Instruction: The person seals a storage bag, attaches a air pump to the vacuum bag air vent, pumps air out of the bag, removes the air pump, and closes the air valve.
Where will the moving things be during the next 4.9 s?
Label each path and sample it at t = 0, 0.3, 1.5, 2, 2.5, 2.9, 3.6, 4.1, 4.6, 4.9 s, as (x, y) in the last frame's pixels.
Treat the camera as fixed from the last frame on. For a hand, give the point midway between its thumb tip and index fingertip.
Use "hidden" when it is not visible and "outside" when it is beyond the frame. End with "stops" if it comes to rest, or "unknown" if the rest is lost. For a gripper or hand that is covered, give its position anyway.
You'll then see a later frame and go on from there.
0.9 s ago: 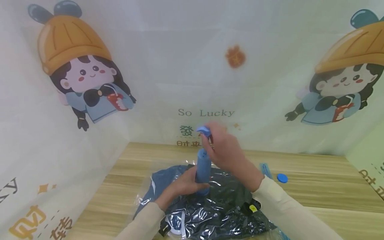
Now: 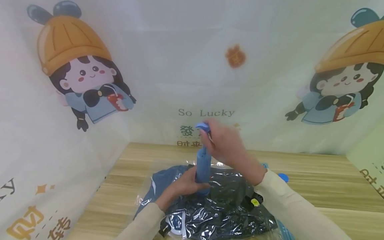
right hand: (197, 128) (198, 112) (196, 142) (203, 112) (202, 121) (199, 140) (198, 143) (202, 126) (201, 123) (199, 138)

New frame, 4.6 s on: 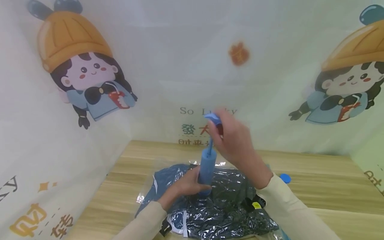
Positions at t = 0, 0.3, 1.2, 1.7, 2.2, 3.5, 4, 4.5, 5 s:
left hand: (205, 175) (205, 173) (205, 172) (204, 172) (194, 183) stops
right hand: (203, 122) (200, 137) (199, 154) (200, 154) (199, 154) (199, 157) (199, 156) (199, 157) (199, 153)

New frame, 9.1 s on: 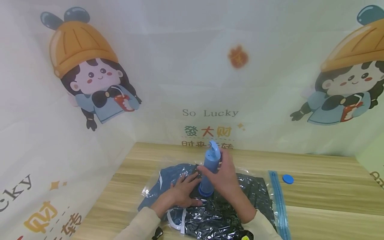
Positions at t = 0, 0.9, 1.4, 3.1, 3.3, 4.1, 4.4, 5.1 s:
blue hand air pump: (209, 169) (209, 170) (212, 171) hidden (307, 192) stops
round blue valve cap: (288, 179) (288, 179) (288, 179) (288, 179) (288, 179) (286, 177) (284, 176) (259, 164)

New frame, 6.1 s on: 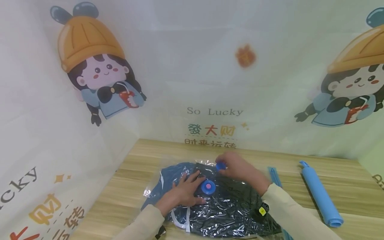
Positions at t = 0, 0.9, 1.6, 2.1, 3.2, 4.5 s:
round blue valve cap: (221, 166) (205, 181) (206, 186) stops
right hand: (211, 165) (197, 178) (200, 181) stops

